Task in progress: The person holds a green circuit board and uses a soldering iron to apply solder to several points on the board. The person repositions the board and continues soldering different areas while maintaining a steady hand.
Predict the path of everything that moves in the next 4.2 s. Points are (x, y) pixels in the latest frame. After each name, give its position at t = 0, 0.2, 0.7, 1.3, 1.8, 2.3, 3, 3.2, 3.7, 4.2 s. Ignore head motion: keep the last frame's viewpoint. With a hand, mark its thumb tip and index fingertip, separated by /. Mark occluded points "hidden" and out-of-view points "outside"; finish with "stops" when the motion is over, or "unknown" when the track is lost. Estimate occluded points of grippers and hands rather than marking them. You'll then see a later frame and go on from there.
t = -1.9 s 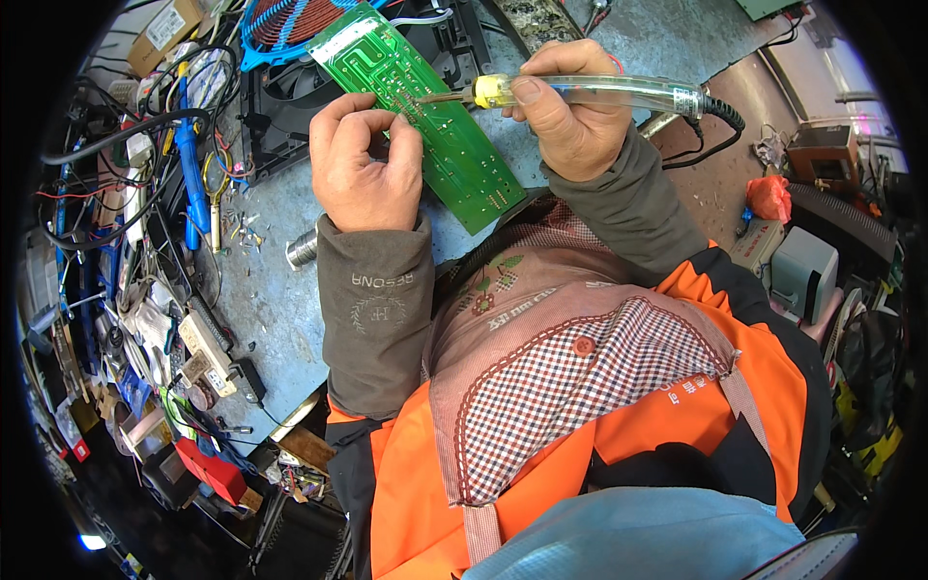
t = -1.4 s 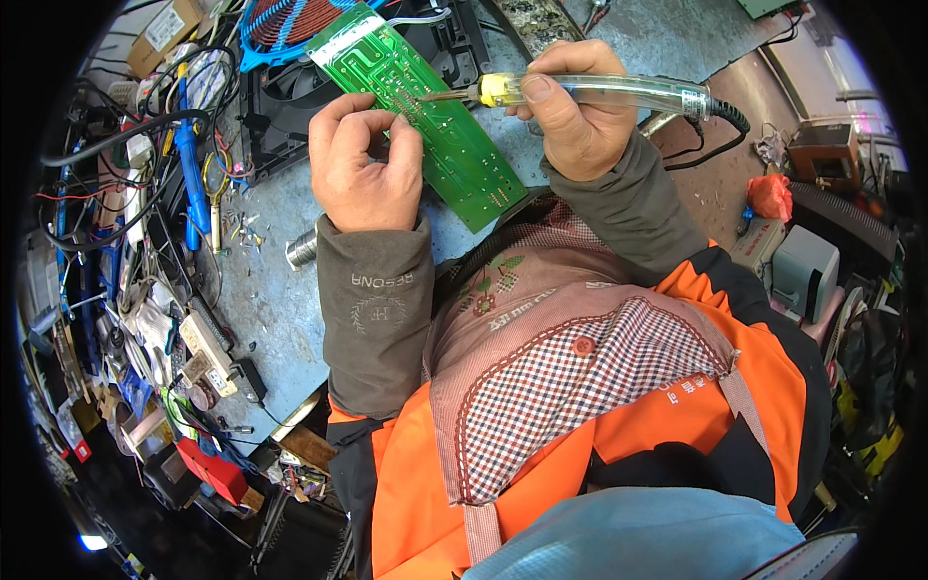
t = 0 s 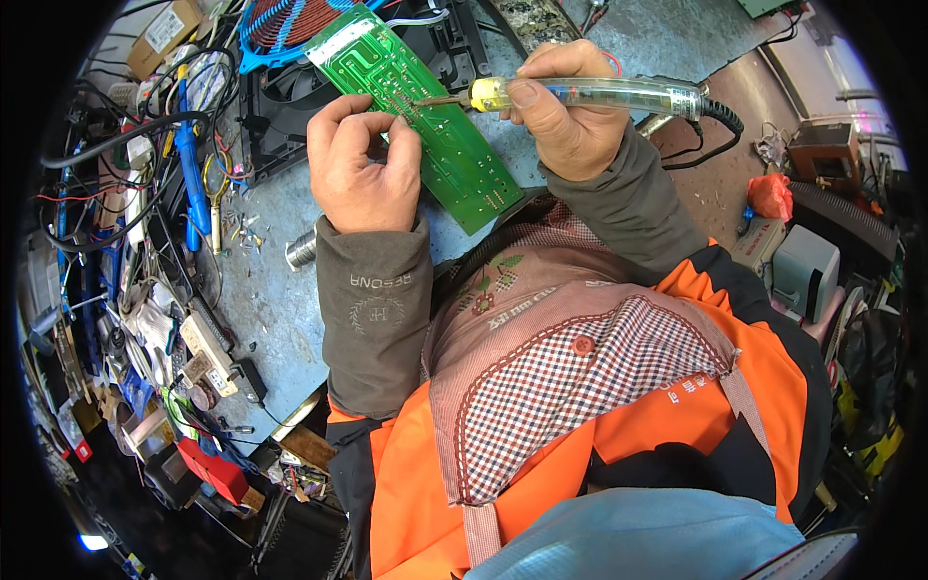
right hand: (506, 96)/(523, 74) (503, 105)/(520, 82) (503, 102)/(520, 83) (506, 104)/(520, 82) (516, 103)/(533, 76) (509, 104)/(526, 80) (503, 108)/(520, 85) (503, 105)/(520, 85) (506, 104)/(523, 83) (525, 92)/(541, 76)

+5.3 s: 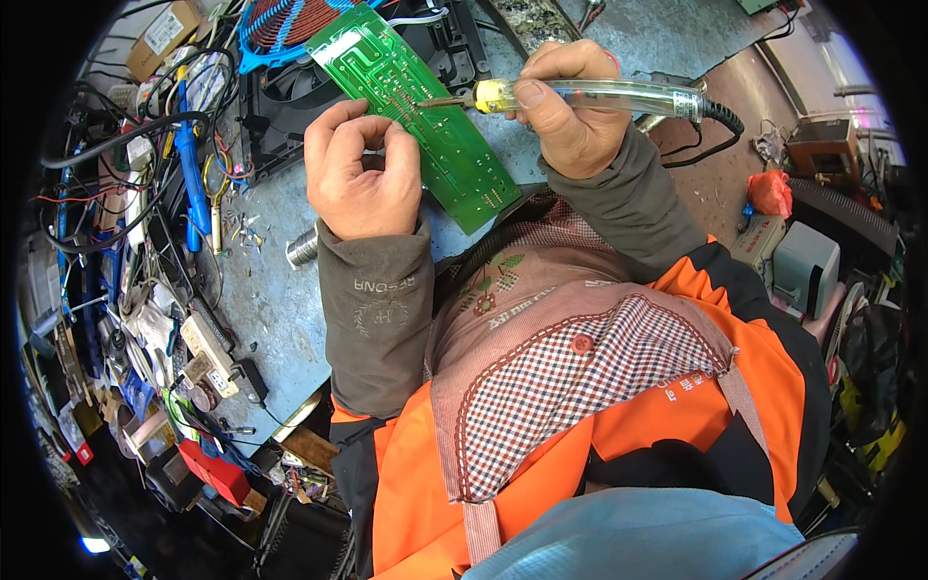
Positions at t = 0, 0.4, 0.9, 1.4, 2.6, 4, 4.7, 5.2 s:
soldering iron with clear handle and yellow collar: (577, 94) (573, 105) (571, 113) (573, 111) (576, 111) (584, 108) (576, 107) (577, 104)
right hand: (512, 94)/(525, 77) (505, 108)/(523, 84) (500, 118)/(523, 88) (503, 115)/(523, 90) (508, 108)/(527, 90) (517, 102)/(536, 88) (513, 105)/(528, 89) (508, 102)/(527, 89)

